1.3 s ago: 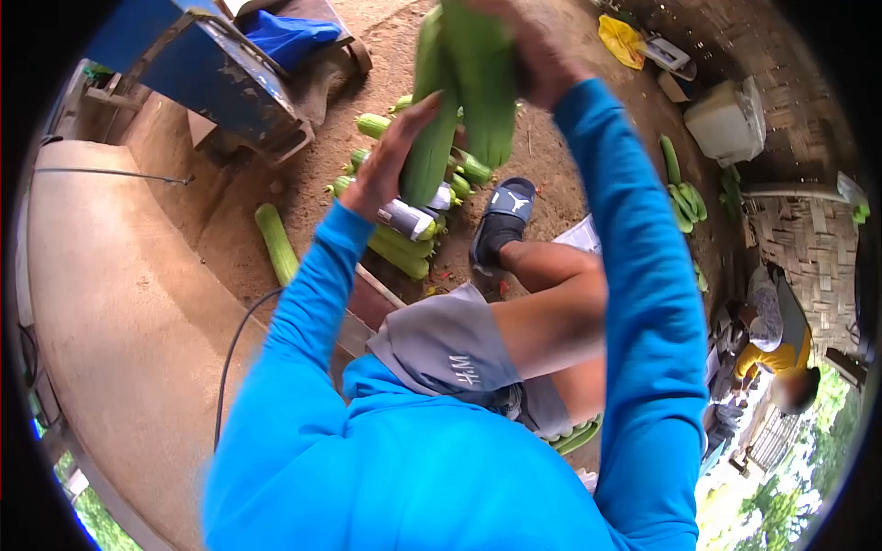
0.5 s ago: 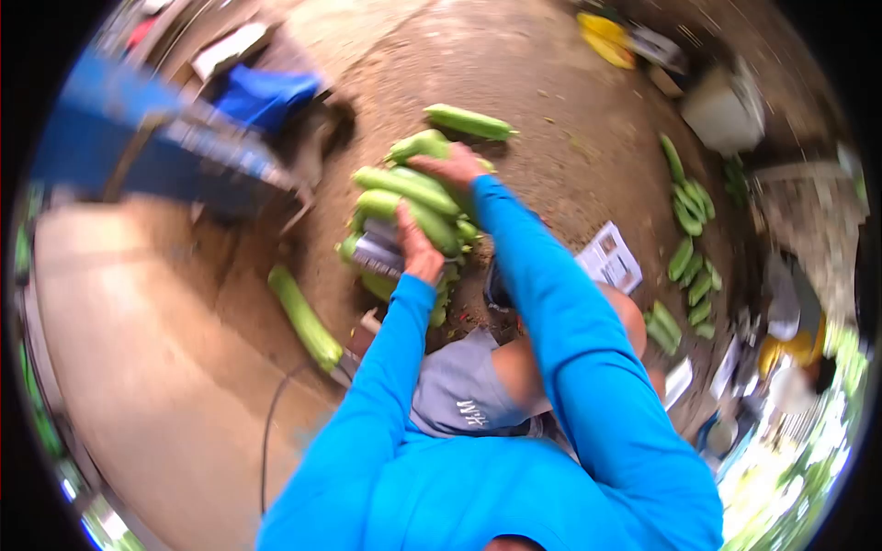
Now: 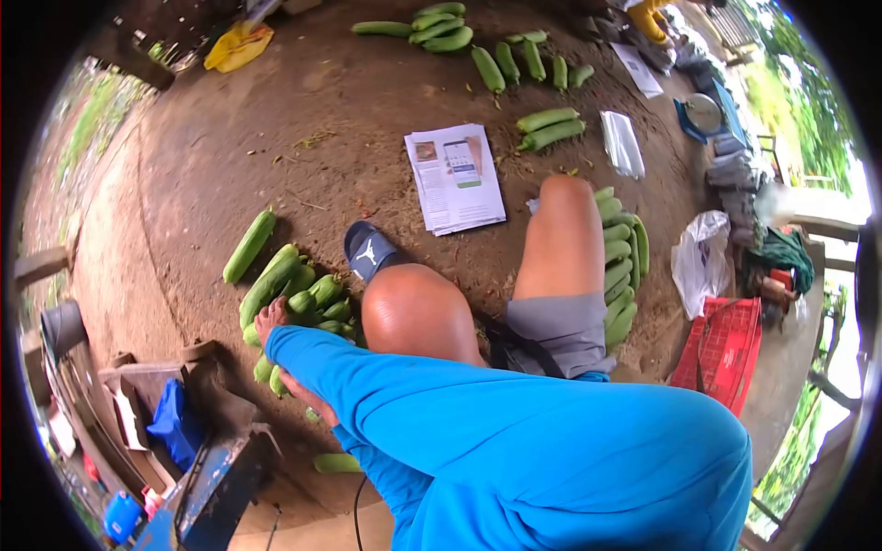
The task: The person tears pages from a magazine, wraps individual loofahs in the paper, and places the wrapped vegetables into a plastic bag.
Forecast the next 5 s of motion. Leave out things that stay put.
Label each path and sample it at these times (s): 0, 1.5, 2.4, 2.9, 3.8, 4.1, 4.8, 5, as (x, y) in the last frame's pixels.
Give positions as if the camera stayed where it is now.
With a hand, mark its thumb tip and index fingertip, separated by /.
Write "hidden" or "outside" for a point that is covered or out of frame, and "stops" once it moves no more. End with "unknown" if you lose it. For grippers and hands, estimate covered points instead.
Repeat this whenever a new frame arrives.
clear plastic bag: (622, 143) (637, 140) (654, 155) (660, 177) (713, 174) (766, 163) (704, 447) (620, 543)
stack of clear plastic bags: (622, 145) (622, 145) (628, 155) (619, 170) (659, 194) (650, 202) stops
left hand: (282, 365)/(288, 349) (244, 333)/(241, 328) (215, 292)/(214, 284) (172, 189)/(181, 179) (378, 104)/(364, 122) (494, 110)/(493, 95) (351, 71)/(358, 77) (197, 115)/(227, 132)
right hand: (260, 327)/(257, 310) (606, 153)/(613, 150) (677, 143)/(675, 157) (675, 160)/(672, 164) (774, 161)/(761, 159) (775, 111)/(764, 97) (601, 13)/(581, 19) (517, 49)/(527, 50)

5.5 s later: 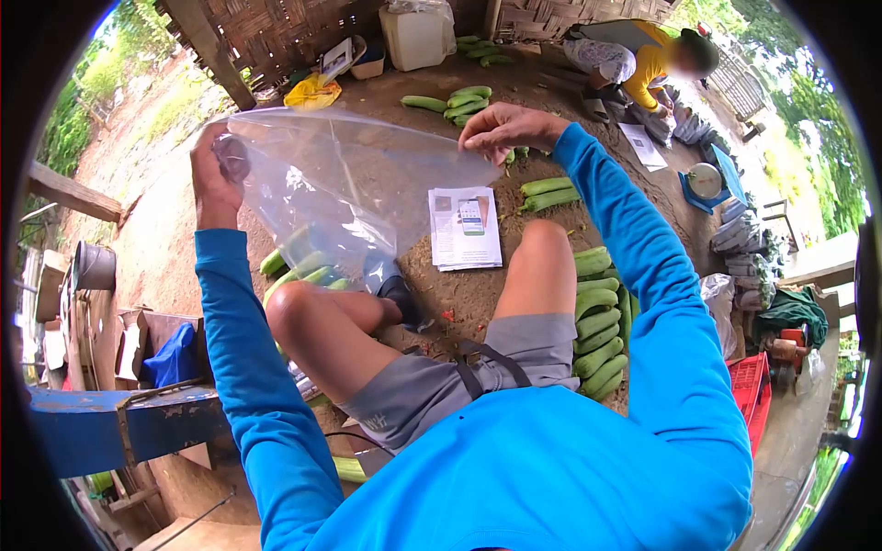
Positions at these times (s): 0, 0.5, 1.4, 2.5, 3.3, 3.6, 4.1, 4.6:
clear plastic bag: (345, 186) (333, 192) (290, 181) (425, 262) (440, 260) (443, 246) (443, 280) (413, 274)
left hand: (224, 117)/(223, 136) (316, 120)/(300, 137) (165, 79)/(191, 53) (418, 215)/(406, 209) (408, 220)/(407, 234) (352, 236)/(345, 239) (389, 251)/(387, 238) (403, 273)/(401, 269)
right hand: (467, 143)/(462, 148) (414, 174)/(418, 150) (422, 166)/(424, 149) (425, 180)/(420, 191) (422, 190)/(416, 223) (479, 167)/(466, 180) (392, 228)/(425, 259) (419, 242)/(436, 244)

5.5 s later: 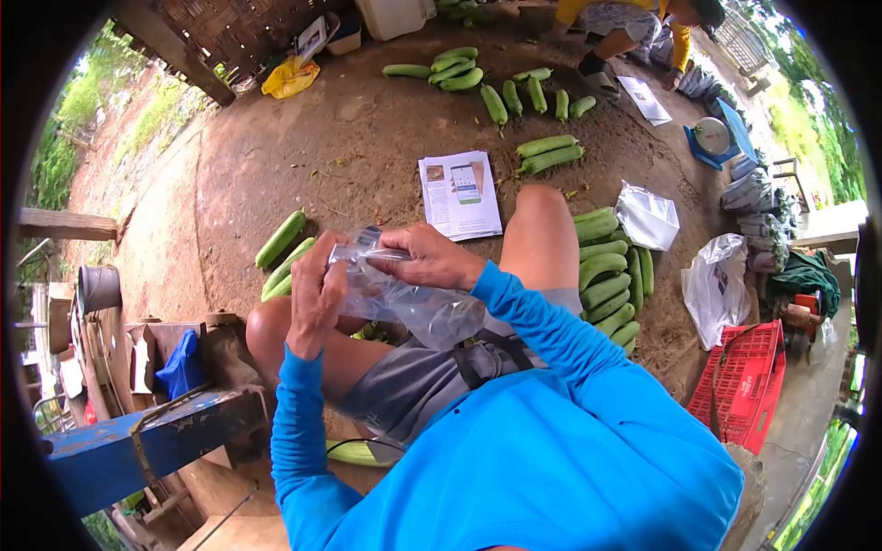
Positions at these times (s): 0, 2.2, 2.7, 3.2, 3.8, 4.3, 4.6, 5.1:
clear plastic bag: (407, 292) (303, 166) (267, 142) (295, 171) (348, 241) (378, 240) (396, 276) (444, 310)
left hand: (343, 253)/(345, 250) (150, 204)/(148, 191) (80, 200)/(81, 182) (127, 203)/(130, 188) (234, 240)/(243, 235) (284, 298)/(296, 290) (288, 317)/(302, 308) (377, 394)/(390, 390)
right hand: (376, 264)/(391, 258) (349, 77)/(353, 74) (324, 35)/(355, 21) (373, 84)/(392, 69) (445, 241)/(447, 239) (488, 193)/(474, 191) (505, 243)/(495, 252) (570, 240)/(551, 242)

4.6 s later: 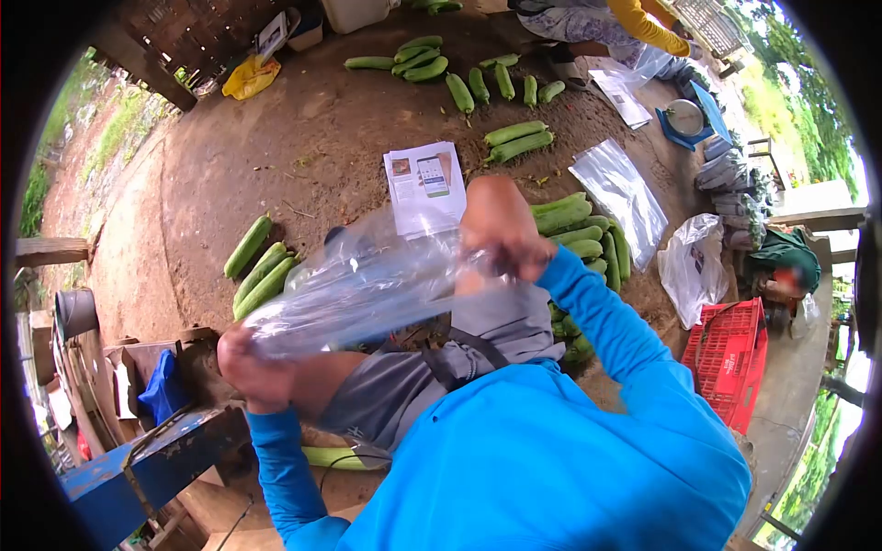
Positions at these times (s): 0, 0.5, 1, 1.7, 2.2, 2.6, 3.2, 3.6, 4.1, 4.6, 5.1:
clear plastic bag: (365, 282) (425, 314) (395, 336) (394, 331) (360, 159) (329, 174) (308, 196) (302, 139) (325, 142) (349, 153) (350, 153)
left hand: (259, 334)/(273, 322) (357, 408)/(370, 402) (290, 375)/(309, 359) (251, 356)/(262, 354) (164, 191)/(176, 200) (232, 228)/(236, 225) (221, 248)/(214, 242) (204, 206)/(194, 212) (263, 209)/(266, 223) (293, 189)/(304, 190) (327, 183)/(347, 192)
right hand: (477, 240)/(467, 249) (545, 235)/(526, 238) (523, 371)/(514, 370) (524, 355)/(513, 370) (562, 45)/(531, 44) (403, 186)/(394, 191) (385, 136)/(388, 131) (392, 47)/(383, 51) (385, 126)/(384, 124) (409, 137)/(416, 138) (449, 187)/(465, 183)

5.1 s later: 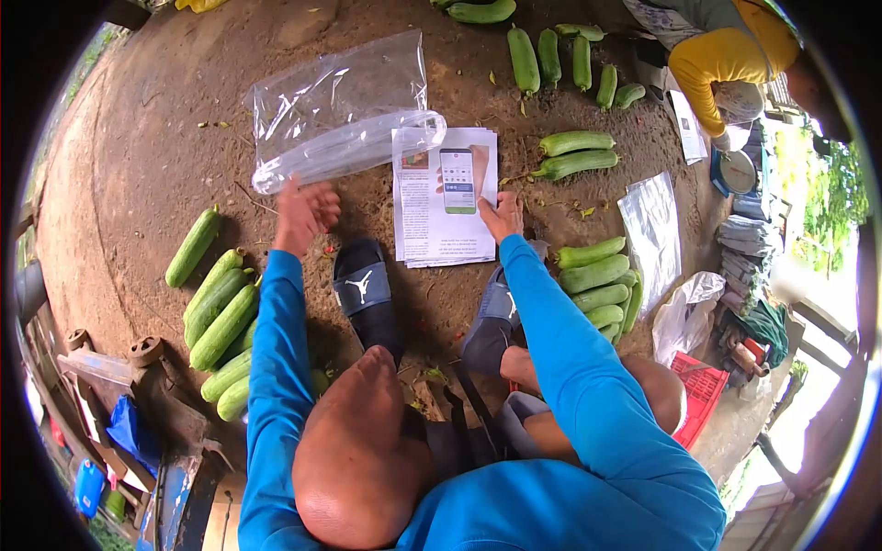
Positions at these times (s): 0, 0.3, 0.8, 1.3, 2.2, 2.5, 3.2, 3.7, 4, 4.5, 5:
magazine with phone picture: (445, 196) (436, 193) (432, 195) (427, 198) (360, 265) (365, 254) (372, 229) stops
left hand: (304, 175)/(332, 187) (394, 212)/(377, 217) (394, 212)/(374, 217) (380, 214)/(369, 214) (321, 298)/(325, 290) (329, 292)/(330, 288) (339, 279)/(337, 275) (334, 361)/(324, 347) (231, 407)/(234, 400) (242, 443)/(237, 439) (276, 428)/(294, 417)
right hand: (478, 199)/(499, 194) (471, 203)/(488, 204) (449, 200)/(470, 200) (451, 201)/(449, 201) (471, 192)/(470, 207) (442, 192)/(451, 207) (403, 156)/(402, 171) (211, 343)/(219, 327) (384, 281)/(398, 276) (371, 304)/(361, 272) (326, 380)/(327, 372)

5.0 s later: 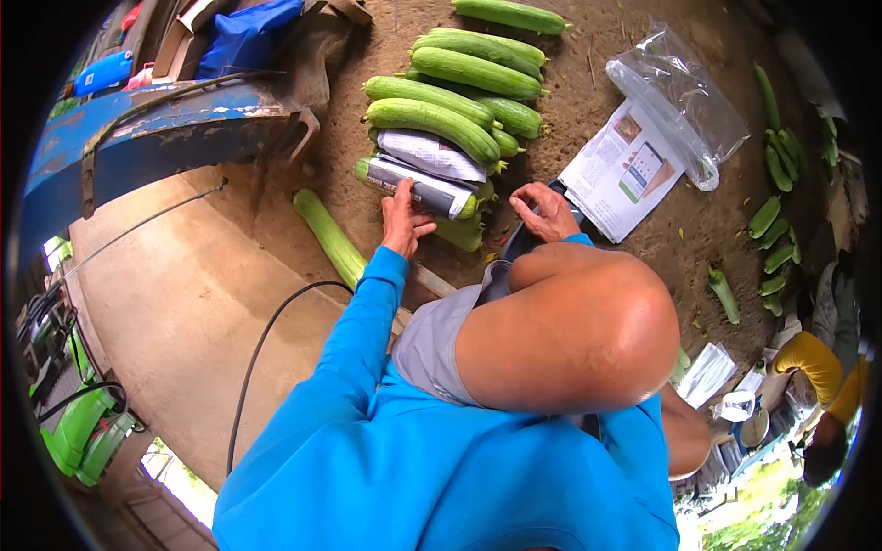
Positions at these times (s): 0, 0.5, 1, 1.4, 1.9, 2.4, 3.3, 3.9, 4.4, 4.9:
clear plastic bag: (678, 105) (678, 105) (678, 105) (678, 105) (678, 105) (678, 105) (721, 162) (723, 175) (727, 173) (703, 169)
loofah wrapped in dark printed paper: (416, 187) (411, 193) (450, 165) (553, 126) (615, 190) (641, 219) (698, 205) (710, 225) (710, 232) (715, 233)
left hand: (413, 174)/(417, 189) (412, 181)/(417, 188) (436, 176)/(434, 130) (551, 120)/(549, 116) (593, 204)/(627, 153) (623, 229)/(633, 197) (715, 217)/(695, 197) (726, 234)/(724, 228) (720, 227)/(712, 216) (668, 98)/(658, 90)
right hand: (516, 199)/(519, 196) (542, 195)/(541, 194) (543, 101)/(510, 119) (583, 141)/(564, 124) (608, 200)/(600, 188) (685, 214)/(683, 212) (729, 217)/(729, 222) (714, 238)/(723, 241) (710, 230)/(721, 243) (702, 227)/(713, 243)

